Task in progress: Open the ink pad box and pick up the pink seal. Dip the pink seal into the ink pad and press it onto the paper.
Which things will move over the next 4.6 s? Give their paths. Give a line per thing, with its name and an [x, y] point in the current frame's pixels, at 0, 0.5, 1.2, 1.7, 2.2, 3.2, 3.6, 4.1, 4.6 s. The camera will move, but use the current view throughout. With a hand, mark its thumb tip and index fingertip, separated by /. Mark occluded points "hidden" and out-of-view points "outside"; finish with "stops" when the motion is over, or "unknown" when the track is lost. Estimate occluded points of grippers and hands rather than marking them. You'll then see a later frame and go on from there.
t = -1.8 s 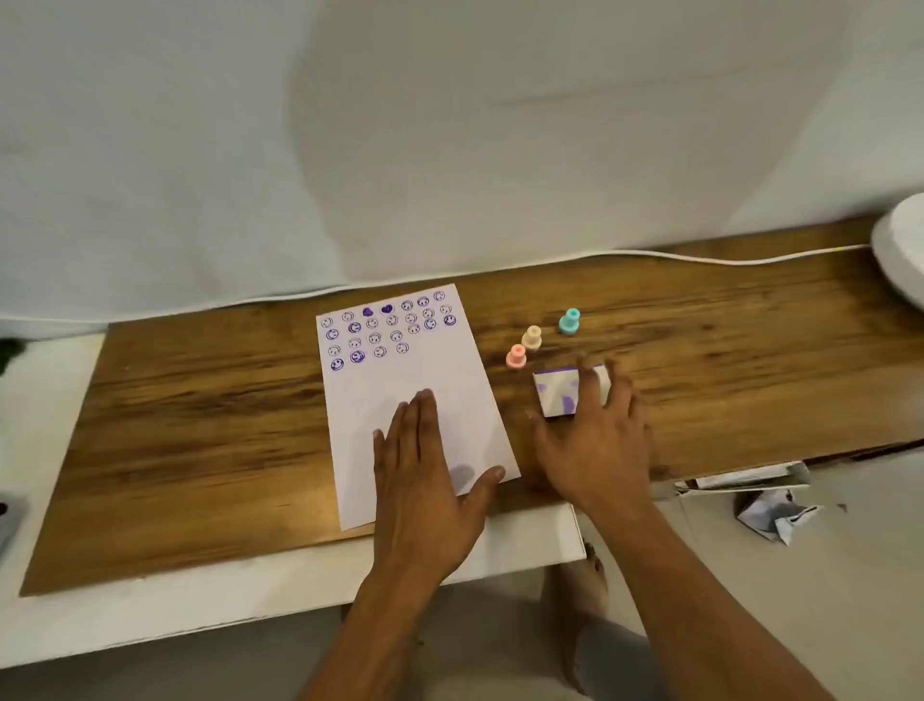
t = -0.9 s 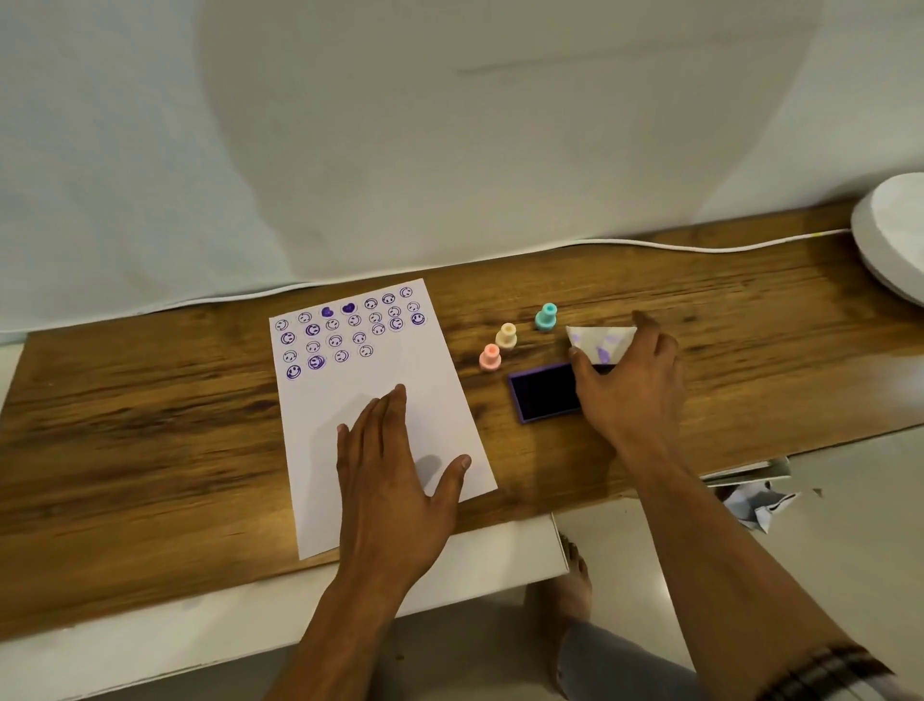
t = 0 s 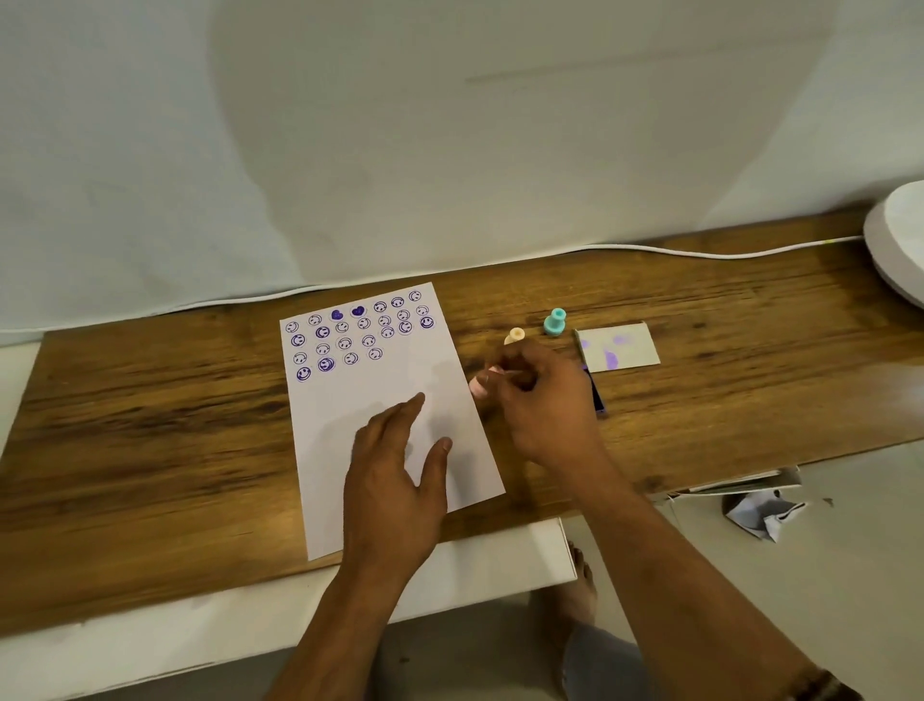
pink seal stamp: [487, 380] [468, 430] [458, 425] [514, 388] [541, 390] [541, 389] [514, 374] [501, 376] [425, 372]
small pink seal cap: [478, 387] [450, 430] [441, 426] [415, 418] [416, 418] [402, 415] [403, 437] [395, 443] [403, 466]
white paper with purple stamps: [385, 412] [385, 412] [385, 412] [385, 412] [385, 412] [385, 412] [385, 412] [382, 407] [403, 435]
left hand: [452, 442]/[419, 399] [453, 444]/[445, 412] [442, 442]/[441, 418] [417, 433]/[415, 413] [418, 432]/[413, 410] [402, 429]/[396, 410] [405, 450]/[401, 422] [399, 453]/[387, 421] [407, 467]/[397, 439]
right hand: [485, 378]/[487, 368] [465, 433]/[472, 408] [462, 434]/[453, 410] [513, 393]/[516, 368] [545, 389]/[549, 368] [543, 389]/[548, 372] [514, 380]/[523, 355] [498, 381]/[505, 355] [424, 366]/[426, 352]

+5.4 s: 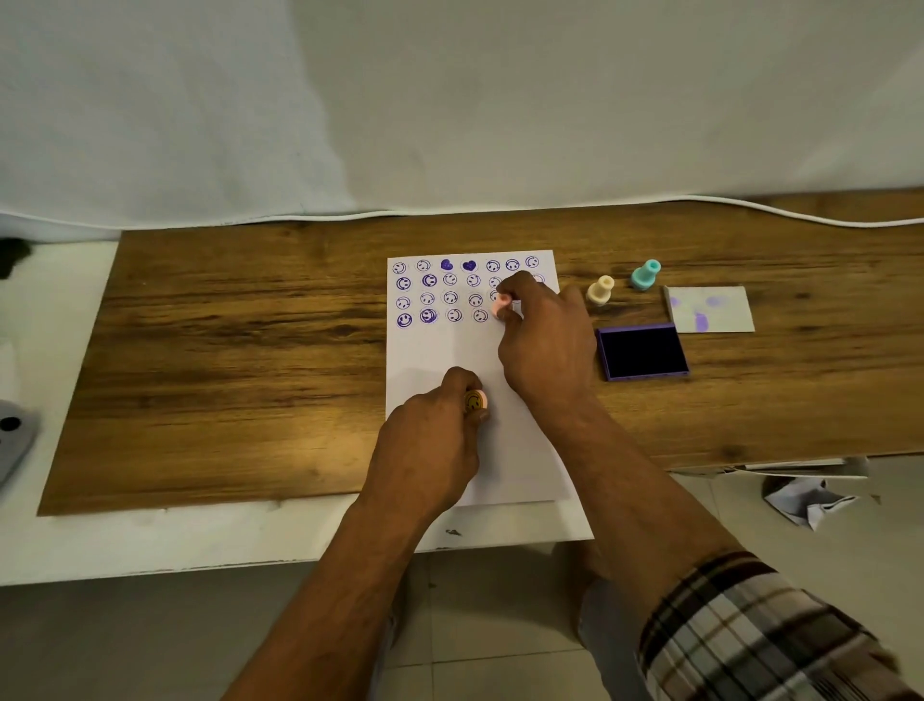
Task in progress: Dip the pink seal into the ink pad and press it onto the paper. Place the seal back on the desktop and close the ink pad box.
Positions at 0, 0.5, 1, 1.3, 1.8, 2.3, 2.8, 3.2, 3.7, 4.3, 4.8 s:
white ink-stained pad lid: [709, 309] [709, 309] [709, 309] [709, 309] [709, 309] [709, 309] [709, 309] [709, 309] [703, 303] [657, 346] [647, 342]
pink seal stamp: [501, 304] [502, 305] [544, 281] [580, 349] [527, 361] [527, 362] [588, 237] [586, 245] stops
small pink seal cap: [478, 402] [478, 401] [474, 373] [497, 365] [504, 365] [509, 365] [580, 242] [585, 253] stops
left hand: [482, 403]/[473, 376] [482, 405]/[474, 375] [472, 381]/[467, 349] [497, 386]/[487, 351] [502, 383]/[493, 354] [504, 382]/[497, 356] [499, 383]/[484, 350] [495, 422]/[489, 382] [499, 425]/[491, 386] [534, 424]/[518, 382] [536, 422]/[518, 380]
right hand: [517, 314]/[509, 290] [518, 318]/[509, 292] [542, 284]/[557, 268] [580, 349]/[596, 332] [534, 368]/[545, 338] [530, 371]/[542, 341] [595, 234]/[597, 225] [580, 247]/[591, 231] [661, 293]/[737, 273] [602, 332]/[702, 301] [600, 326]/[681, 300]

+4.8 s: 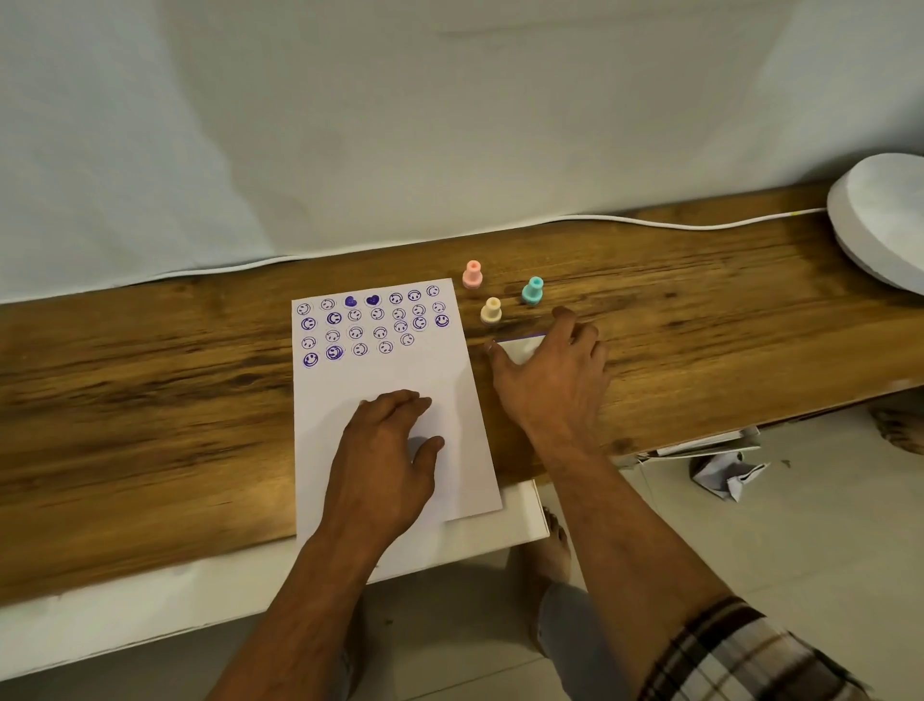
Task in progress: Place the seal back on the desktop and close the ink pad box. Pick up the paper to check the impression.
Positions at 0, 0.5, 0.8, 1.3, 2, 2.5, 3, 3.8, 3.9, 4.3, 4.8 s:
white ink-stained pad lid: [534, 354] [528, 362] [527, 358] [522, 359] [522, 359] [518, 363] [509, 375] [459, 388] [459, 390] [541, 349] [554, 363]
purple ink pad base: [525, 364] [525, 364] hidden hidden hidden [513, 354] [505, 367] [455, 377] [455, 379] [540, 337] [552, 353]
left hand: [439, 444]/[420, 406] [448, 443]/[427, 404] [446, 442]/[425, 402] [445, 439]/[423, 399] [445, 441]/[425, 399] [446, 439]/[425, 398] [466, 441]/[439, 389] [464, 428]/[430, 368] [464, 430]/[431, 368] [428, 424]/[407, 370] [361, 431]/[311, 385]
right hand: [492, 344]/[562, 312] [484, 363]/[545, 320] [483, 356]/[551, 318] [479, 359]/[544, 319] [479, 356]/[541, 321] [476, 358]/[538, 323] [467, 378]/[512, 342] [470, 369]/[479, 357] [475, 371]/[479, 370] [561, 336]/[567, 337] [569, 350]/[597, 346]

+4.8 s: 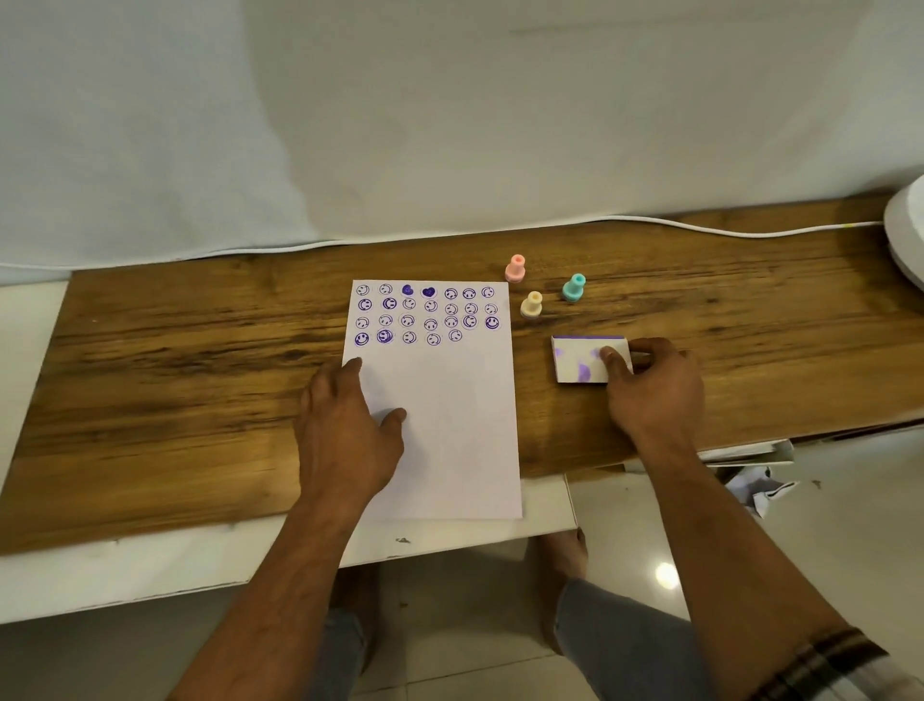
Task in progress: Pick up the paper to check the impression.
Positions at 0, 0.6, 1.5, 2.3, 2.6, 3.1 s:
white paper with purple stamps: [430, 395] [441, 387] [398, 343] [403, 341] [402, 341] [411, 383]
left hand: [401, 412]/[355, 364] [420, 390]/[372, 349] [332, 371]/[333, 355] [332, 364]/[329, 351] [330, 363]/[329, 354] [361, 403]/[324, 361]
right hand: [608, 347]/[636, 345] [445, 431]/[472, 379] [487, 354]/[493, 355] [483, 352]/[489, 351] [484, 352]/[487, 349] [481, 374]/[497, 362]

